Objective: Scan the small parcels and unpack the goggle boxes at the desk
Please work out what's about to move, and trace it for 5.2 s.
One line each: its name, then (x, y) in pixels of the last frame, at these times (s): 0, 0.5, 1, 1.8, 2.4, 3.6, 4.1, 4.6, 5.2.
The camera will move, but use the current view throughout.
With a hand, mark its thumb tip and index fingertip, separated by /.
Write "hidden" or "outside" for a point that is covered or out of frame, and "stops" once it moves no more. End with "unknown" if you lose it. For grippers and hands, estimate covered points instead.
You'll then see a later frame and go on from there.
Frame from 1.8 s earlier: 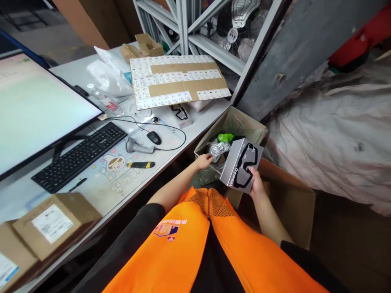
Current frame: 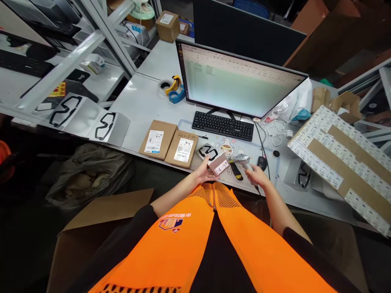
silver goggle box: (214, 160) (214, 162) (198, 159) (98, 156) (87, 123) (97, 122) stops
small brown parcel with handwriting: (183, 150) (183, 150) (183, 150) (183, 150) (183, 150) (184, 147) (184, 147) (187, 148) (214, 158)
gray barcode scanner: (243, 160) (245, 164) (243, 152) (246, 148) (244, 155) (242, 152) (242, 152) (244, 153) (252, 143)
left hand: (208, 155)/(219, 167) (210, 159)/(219, 173) (194, 176)/(187, 156) (136, 170)/(94, 164) (97, 141)/(65, 128) (192, 158)/(178, 145) (192, 156)/(178, 141) (195, 152)/(178, 137) (211, 170)/(211, 147)
right hand: (245, 171)/(244, 171) (246, 175)/(245, 171) (241, 157)/(249, 151) (228, 140)/(230, 137) (236, 167)/(237, 165) (242, 161)/(247, 157) (240, 161)/(248, 156) (241, 160)/(247, 154) (246, 154)/(247, 155)

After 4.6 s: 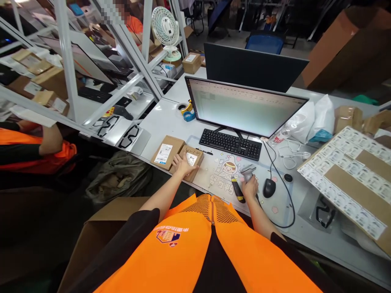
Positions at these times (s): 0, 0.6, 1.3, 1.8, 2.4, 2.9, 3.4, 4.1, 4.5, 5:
small brown parcel with handwriting: (191, 161) (213, 174) (210, 175) (212, 174) (212, 175) (211, 177) (209, 167) (201, 165) stops
gray barcode scanner: (247, 173) (247, 165) (223, 170) hidden hidden (250, 174) stops
yellow and black utility knife: (238, 190) (238, 190) (238, 190) (238, 190) (238, 190) (238, 190) (238, 190) (226, 166) (229, 174) (231, 178)
left hand: (199, 165)/(185, 150) (211, 186)/(214, 163) (189, 173)/(191, 167) (209, 171)/(206, 162) (208, 171)/(205, 163) (204, 195)/(199, 172) (198, 175)/(196, 166) (191, 158)/(191, 160) stops
right hand: (246, 179)/(254, 174) (246, 174)/(248, 175) (225, 177)/(228, 175) unknown

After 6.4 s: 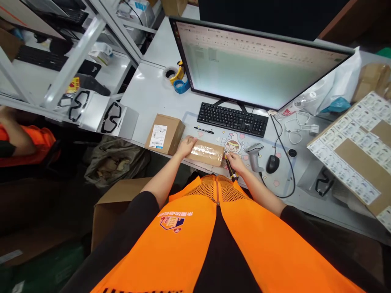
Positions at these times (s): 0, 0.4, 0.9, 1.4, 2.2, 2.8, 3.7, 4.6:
yellow and black utility knife: (230, 168) (229, 172) (210, 152) (219, 158) (232, 160) (235, 169) (235, 169) hidden
left hand: (196, 139)/(195, 142) (193, 141)/(193, 145) (195, 161)/(189, 142) (196, 162)/(192, 141) (201, 152)/(207, 148) (205, 138)/(204, 140) (207, 140)/(206, 141) (190, 157)/(194, 160)
right hand: (223, 154)/(225, 159) (221, 163)/(226, 169) (208, 153)/(210, 151) (201, 156)/(200, 153) (230, 158)/(232, 157) (215, 160)/(216, 153) (213, 176)/(214, 170) (224, 162)/(213, 158)

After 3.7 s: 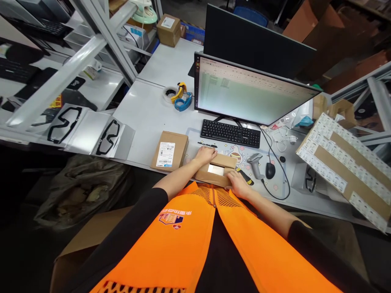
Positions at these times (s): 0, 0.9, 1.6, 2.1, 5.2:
small brown parcel with handwriting: (216, 169) (217, 166) (220, 160) (242, 166) hidden
silver goggle box: (216, 170) (216, 170) hidden hidden (202, 161)
left hand: (216, 152)/(213, 154) (203, 171)/(207, 173) (197, 152)/(194, 157) (214, 152)/(208, 155) (198, 168)/(198, 165)
right hand: (226, 187)/(226, 181) (234, 172)/(223, 170) (234, 162)/(235, 162) (269, 166)/(251, 164) unknown

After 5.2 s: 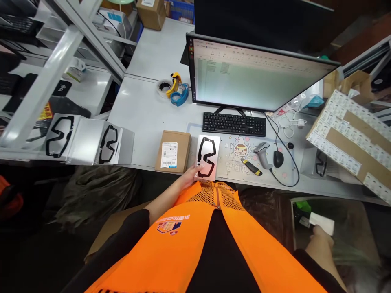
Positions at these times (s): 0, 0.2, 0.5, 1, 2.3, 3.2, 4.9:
small brown parcel with blue-marked label: (173, 152) (173, 152) (173, 152) (173, 152) (173, 152) (173, 152) (219, 166)
silver goggle box: (207, 158) (210, 158) (215, 158) (212, 162) (123, 141) hidden (134, 147)
gray barcode scanner: (262, 153) (262, 153) (263, 151) (261, 149) (259, 154) (265, 152) (236, 161)
left hand: (204, 165)/(204, 161) (206, 167)/(204, 159) (210, 177)/(200, 156) (207, 178)/(198, 159) (129, 154)/(105, 149) unknown

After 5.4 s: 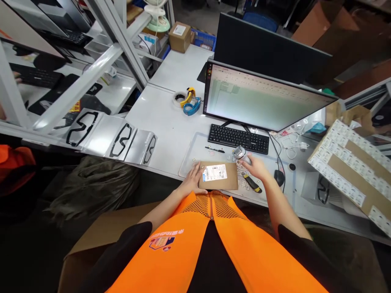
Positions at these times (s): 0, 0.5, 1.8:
small brown parcel with blue-marked label: (218, 176) (218, 175) (218, 165)
gray barcode scanner: (241, 155) (266, 169) (264, 172)
left hand: (208, 193)/(205, 166) (204, 190)/(211, 170) (204, 155)/(204, 155)
right hand: (241, 161)/(244, 160) (264, 166)/(270, 163) (246, 180)/(247, 174)

